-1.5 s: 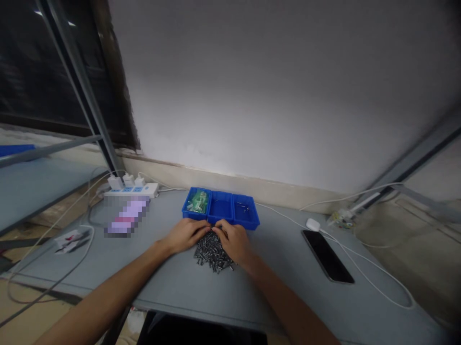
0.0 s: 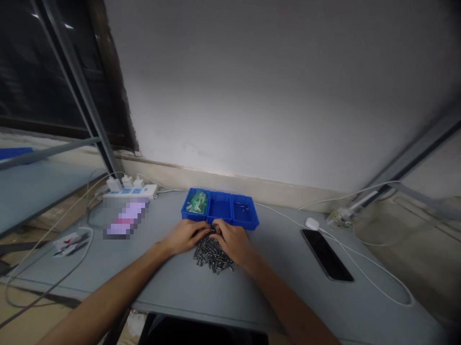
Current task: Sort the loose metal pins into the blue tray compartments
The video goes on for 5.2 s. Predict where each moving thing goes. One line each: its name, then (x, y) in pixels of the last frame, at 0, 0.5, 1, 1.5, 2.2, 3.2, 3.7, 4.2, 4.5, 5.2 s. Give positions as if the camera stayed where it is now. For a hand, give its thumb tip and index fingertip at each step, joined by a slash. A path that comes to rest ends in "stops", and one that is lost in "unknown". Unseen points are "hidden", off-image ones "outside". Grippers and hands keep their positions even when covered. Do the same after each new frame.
small metal pin: (213, 230) (212, 229) (212, 229) (212, 230) (225, 210) hidden hidden hidden hidden hidden
right hand: (211, 233)/(212, 228) (213, 231)/(213, 231) (213, 231)/(213, 232) (212, 233)/(212, 232) (230, 214)/(228, 208) (213, 236)/(215, 241) (213, 235)/(213, 238) (214, 229)/(213, 229) stops

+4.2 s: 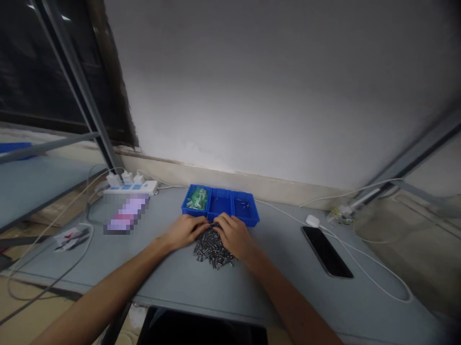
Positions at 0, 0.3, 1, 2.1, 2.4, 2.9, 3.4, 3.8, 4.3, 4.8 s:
small metal pin: (213, 224) (212, 225) (213, 226) (212, 226) (213, 226) (212, 226) (230, 199) hidden hidden hidden
left hand: (209, 226)/(208, 230) (209, 227)/(210, 230) (209, 226)/(210, 229) (210, 227)/(210, 230) (209, 227)/(211, 229) (210, 228)/(210, 229) (207, 226)/(209, 227) (203, 228)/(205, 227) (208, 229)/(209, 230) (209, 223)/(212, 218)
right hand: (214, 225)/(213, 225) (215, 224)/(214, 226) (215, 226)/(215, 228) (214, 226)/(214, 228) (214, 225)/(214, 228) (213, 226)/(213, 229) (235, 206)/(237, 195) (212, 229)/(212, 232) (211, 230)/(213, 230) (216, 224)/(215, 226)

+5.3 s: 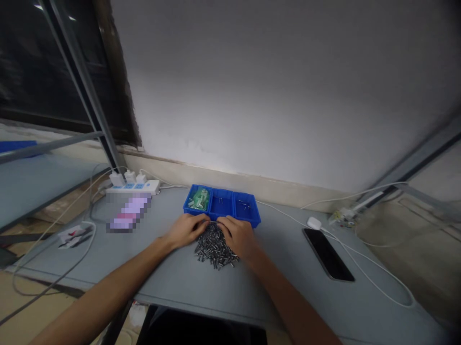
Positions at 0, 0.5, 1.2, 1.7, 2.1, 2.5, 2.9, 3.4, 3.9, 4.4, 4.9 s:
small metal pin: (214, 222) (213, 223) (213, 225) (213, 225) (213, 225) (213, 225) (214, 225) (214, 226) (214, 226) (213, 223) (223, 208)
right hand: (219, 223)/(215, 222) (216, 224)/(217, 225) (218, 224)/(217, 225) (217, 225)/(218, 227) (214, 227)/(216, 224) (216, 226)/(216, 225) (216, 226)/(217, 228) (215, 227)/(216, 228) (214, 227)/(215, 226) (217, 224)/(217, 226) (230, 211)/(231, 205)

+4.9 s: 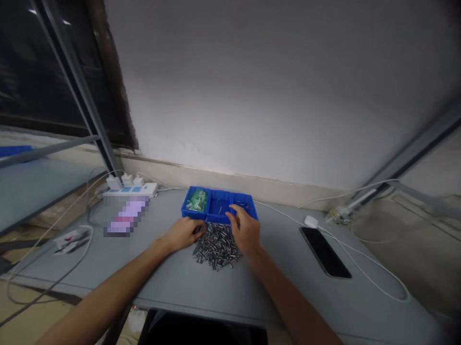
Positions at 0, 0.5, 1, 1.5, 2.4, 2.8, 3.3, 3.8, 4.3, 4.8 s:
right hand: (228, 212)/(229, 206) (212, 231)/(214, 236) (210, 234)/(213, 237) (212, 233)/(213, 233) (215, 226)/(217, 229) (214, 227)/(216, 231) (214, 228)/(214, 227) (215, 226)/(215, 228) (211, 230)/(212, 224) (212, 229)/(213, 227)

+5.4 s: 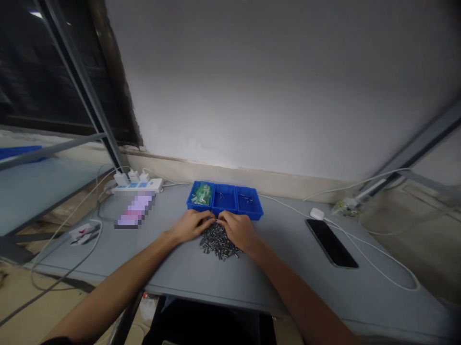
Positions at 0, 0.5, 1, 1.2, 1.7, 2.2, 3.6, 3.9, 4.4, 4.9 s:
small metal pin: (218, 219) (218, 220) (220, 216) (227, 197) hidden hidden hidden hidden hidden hidden
right hand: (217, 221)/(218, 221) (217, 222)/(218, 220) (222, 214)/(220, 217) (231, 201)/(233, 194) (218, 219)/(217, 217) stops

